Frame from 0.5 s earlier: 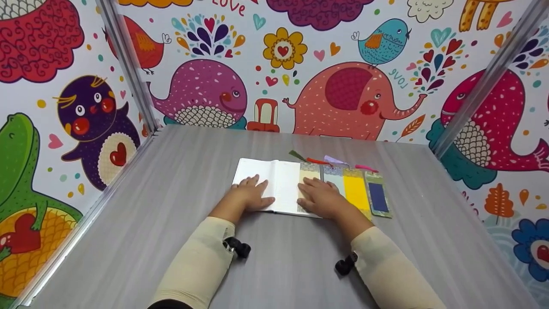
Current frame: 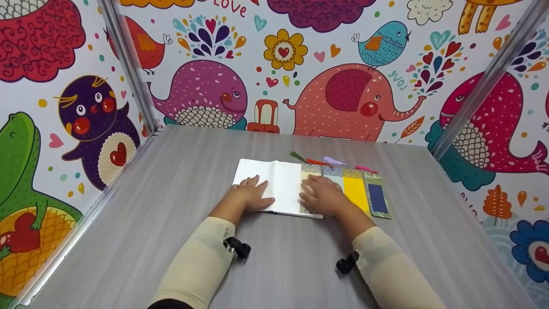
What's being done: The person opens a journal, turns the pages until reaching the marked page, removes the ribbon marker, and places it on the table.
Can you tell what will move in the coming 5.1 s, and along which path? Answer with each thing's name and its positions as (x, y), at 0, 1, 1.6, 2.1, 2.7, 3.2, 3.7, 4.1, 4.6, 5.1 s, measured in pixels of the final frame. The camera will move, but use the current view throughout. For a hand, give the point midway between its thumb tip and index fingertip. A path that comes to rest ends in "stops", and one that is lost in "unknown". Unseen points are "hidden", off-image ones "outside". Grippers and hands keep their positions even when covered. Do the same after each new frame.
cream bookmark with green ribbon: (311, 186) (312, 188) (326, 180) (362, 181) (394, 190) (400, 197) stops
right hand: (301, 192) (318, 184) (334, 176) (368, 177) (405, 189) (411, 195) (404, 190) (378, 182) (337, 176) (305, 186)

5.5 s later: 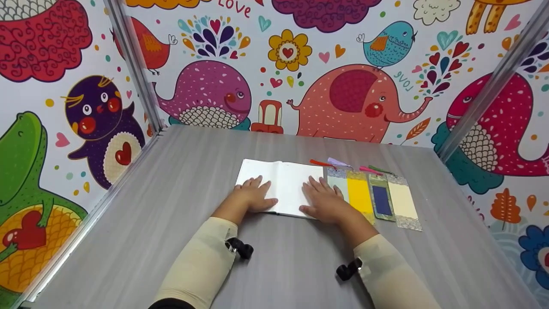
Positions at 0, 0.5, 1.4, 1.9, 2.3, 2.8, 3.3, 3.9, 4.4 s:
black journal with white pages: (281, 188) (281, 188) (281, 186) (281, 185) (286, 183) (296, 186) (301, 186) stops
left hand: (273, 194) (271, 190) (252, 177) (254, 164) (263, 163) (284, 166) (299, 171) (295, 181) (297, 198)

